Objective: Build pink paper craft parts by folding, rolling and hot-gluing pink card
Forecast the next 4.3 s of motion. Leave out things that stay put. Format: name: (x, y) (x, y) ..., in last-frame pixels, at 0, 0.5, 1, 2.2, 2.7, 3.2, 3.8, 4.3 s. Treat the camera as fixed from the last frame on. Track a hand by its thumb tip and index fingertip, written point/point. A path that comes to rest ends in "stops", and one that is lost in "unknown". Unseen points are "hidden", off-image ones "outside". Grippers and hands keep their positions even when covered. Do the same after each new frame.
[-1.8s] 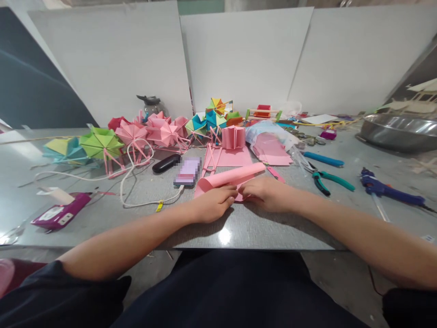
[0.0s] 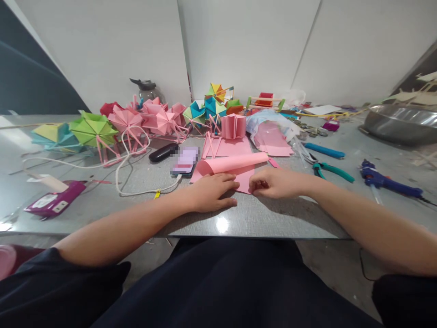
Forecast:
curled pink card sheet: (228, 169) (228, 171) (229, 171) (229, 171) (229, 171) (228, 171) (218, 169) (218, 169)
left hand: (237, 203)/(239, 188) (237, 208)/(244, 198) (238, 208)/(245, 198) (238, 208)/(248, 201) (237, 208)/(248, 200) (237, 208)/(247, 200) (240, 209)/(239, 193) (240, 209)/(237, 195)
right hand: (255, 195)/(252, 197) (245, 196)/(248, 197) (246, 196)/(251, 195) (252, 203)/(252, 197) (251, 202)/(253, 198) (252, 197)/(253, 198) (246, 192)/(245, 192) (247, 194)/(249, 195)

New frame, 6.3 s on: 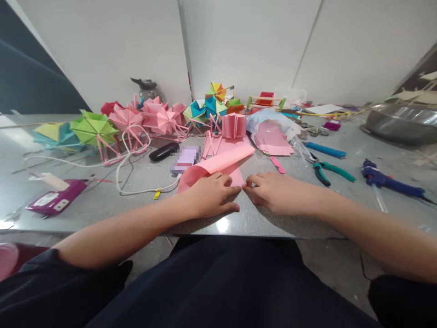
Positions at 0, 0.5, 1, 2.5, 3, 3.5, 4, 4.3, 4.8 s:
right hand: (253, 198)/(249, 197) (253, 199)/(250, 199) (252, 204)/(245, 195) (247, 203)/(240, 193) (248, 205)/(241, 192) (242, 211)/(237, 189) (241, 211)/(234, 184) (244, 202)/(237, 183) (245, 195)/(243, 191)

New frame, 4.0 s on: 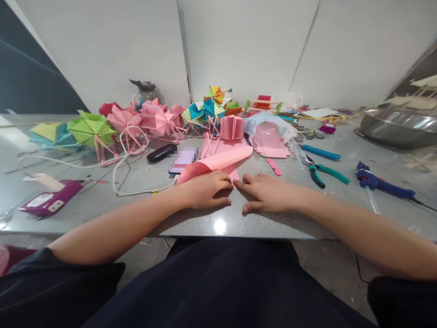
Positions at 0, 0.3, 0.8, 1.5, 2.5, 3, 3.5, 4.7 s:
right hand: (237, 212)/(231, 186) (240, 204)/(234, 184) (241, 197)/(240, 193) (241, 197)/(241, 194) (241, 201)/(245, 196) stops

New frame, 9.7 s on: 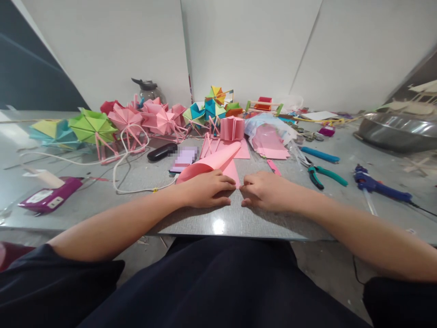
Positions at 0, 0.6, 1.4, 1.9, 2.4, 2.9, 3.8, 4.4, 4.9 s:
right hand: (241, 203)/(245, 197) (242, 202)/(242, 196) (237, 207)/(233, 192) (237, 201)/(230, 193) (237, 199)/(232, 193) (239, 202)/(239, 195) (242, 217)/(241, 203) (236, 218)/(232, 198) (239, 217)/(232, 195)

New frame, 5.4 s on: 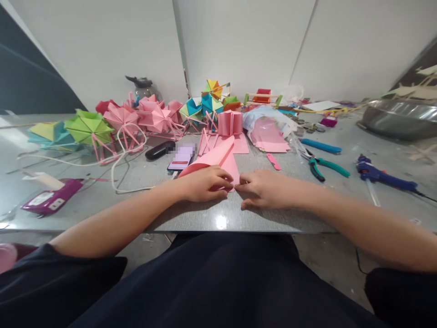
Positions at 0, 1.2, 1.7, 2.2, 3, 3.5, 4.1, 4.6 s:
left hand: (228, 194)/(233, 194) (227, 194)/(228, 192) (227, 195)/(235, 199) (226, 194)/(237, 199) (226, 194)/(238, 199) (226, 194)/(239, 196) (228, 195)/(239, 197) (230, 200)/(242, 199)
right hand: (240, 207)/(239, 196) (239, 220)/(237, 198) (240, 214)/(230, 199) (244, 193)/(235, 186) (243, 203)/(243, 198) (242, 204)/(244, 197) (244, 203)/(245, 199) (248, 206)/(251, 202)

